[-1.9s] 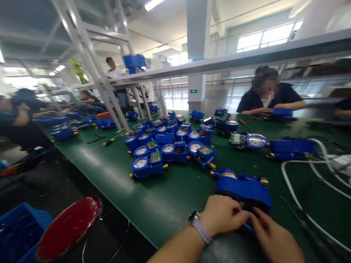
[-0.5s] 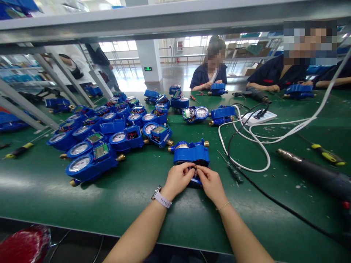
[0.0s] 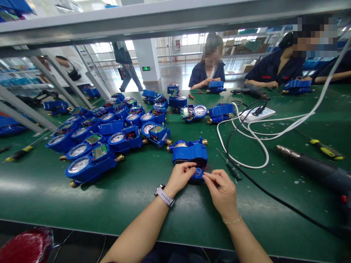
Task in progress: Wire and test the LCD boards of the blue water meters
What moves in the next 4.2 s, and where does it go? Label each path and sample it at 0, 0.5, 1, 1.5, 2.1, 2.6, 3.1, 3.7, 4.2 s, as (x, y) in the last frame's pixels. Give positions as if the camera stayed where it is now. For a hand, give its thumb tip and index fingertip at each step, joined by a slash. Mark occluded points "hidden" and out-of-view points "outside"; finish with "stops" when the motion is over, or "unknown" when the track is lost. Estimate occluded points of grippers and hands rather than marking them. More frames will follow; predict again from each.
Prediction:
left hand: (196, 168)/(197, 165) (197, 166)/(197, 165) (196, 165)/(195, 166) (195, 170)/(195, 173) (200, 182)/(199, 180) (193, 187)/(194, 185) (193, 187)/(193, 186) (194, 180)/(192, 167) (188, 163)/(189, 171)
right hand: (207, 176)/(204, 176) (200, 181)/(198, 175) (193, 180)/(189, 175) (193, 160)/(193, 163) (196, 165)/(197, 167) (203, 178)/(203, 170) (199, 174)/(200, 177) (206, 171)/(206, 172) (207, 174)/(209, 164)

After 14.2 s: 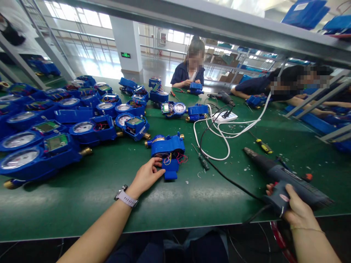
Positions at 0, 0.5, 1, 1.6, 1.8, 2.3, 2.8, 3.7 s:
small blue wired module: (171, 169) (172, 171) (171, 173) (171, 175) (172, 176) (170, 174) (170, 177) (173, 175)
dark gray heat gun: (285, 179) (272, 167) stops
left hand: (164, 170)/(162, 161) (169, 171)/(168, 164) (169, 171)/(169, 168) (168, 171)/(169, 165) (169, 171)/(169, 166) (169, 169)/(170, 164) (168, 160)/(166, 171) (173, 168)/(172, 165)
right hand: (285, 180)/(278, 184) (190, 174)/(188, 166) (177, 165)/(175, 164) (178, 167)/(177, 166) (181, 162)/(179, 164) (175, 172)/(178, 161) (175, 173)/(180, 164) (200, 163)/(202, 159)

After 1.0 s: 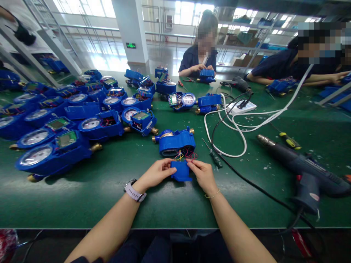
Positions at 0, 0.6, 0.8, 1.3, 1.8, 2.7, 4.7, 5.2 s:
black-handled screwdriver: (215, 157) (215, 157) (215, 157) (215, 157) (215, 157) (216, 158) (196, 154) (196, 154)
left hand: (179, 169)/(179, 165) (178, 169)/(178, 162) (178, 169)/(179, 163) (179, 166)/(179, 161) (178, 158)/(175, 168) (182, 166)/(181, 162) (178, 166)/(175, 165) (184, 174)/(180, 168)
right hand: (187, 163)/(185, 160) (188, 165)/(188, 163) (192, 159)/(189, 161) (185, 170)/(188, 158) (185, 171)/(191, 161) (213, 161)/(215, 156) (311, 143)/(313, 145) unknown

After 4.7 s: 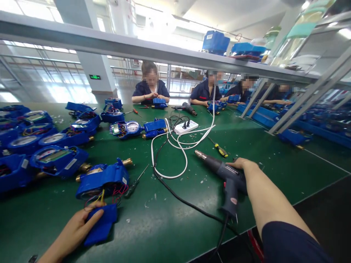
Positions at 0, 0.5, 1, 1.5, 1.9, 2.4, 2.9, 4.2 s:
small blue wired module: (102, 223) (101, 222) (101, 221) (95, 226) (94, 226) (96, 225) (96, 224) (99, 222)
blue-handled cutting pliers: hidden hidden hidden (110, 221) (111, 216) (115, 214) stops
left hand: (102, 209)/(105, 206) (102, 219)/(104, 211) (99, 221)/(103, 211) (95, 222)/(102, 211) (94, 223)/(101, 214) (97, 220)/(104, 211) (97, 220)/(104, 211) (99, 219)/(104, 211)

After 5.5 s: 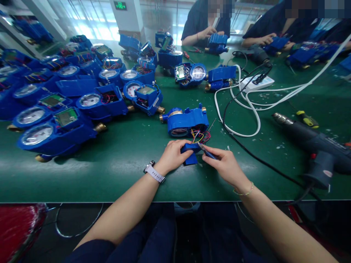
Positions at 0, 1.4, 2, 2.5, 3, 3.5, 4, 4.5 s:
blue-handled cutting pliers: (207, 151) (204, 148) (201, 147) (203, 147) (203, 147) (218, 144) (208, 152) (207, 151)
right hand: (202, 155)/(199, 146) (207, 149)/(200, 142) (206, 147)/(197, 140) (205, 148)/(198, 141) (207, 146)/(198, 139) (211, 146)/(208, 137) (211, 154)/(207, 145) (211, 153)/(204, 143)

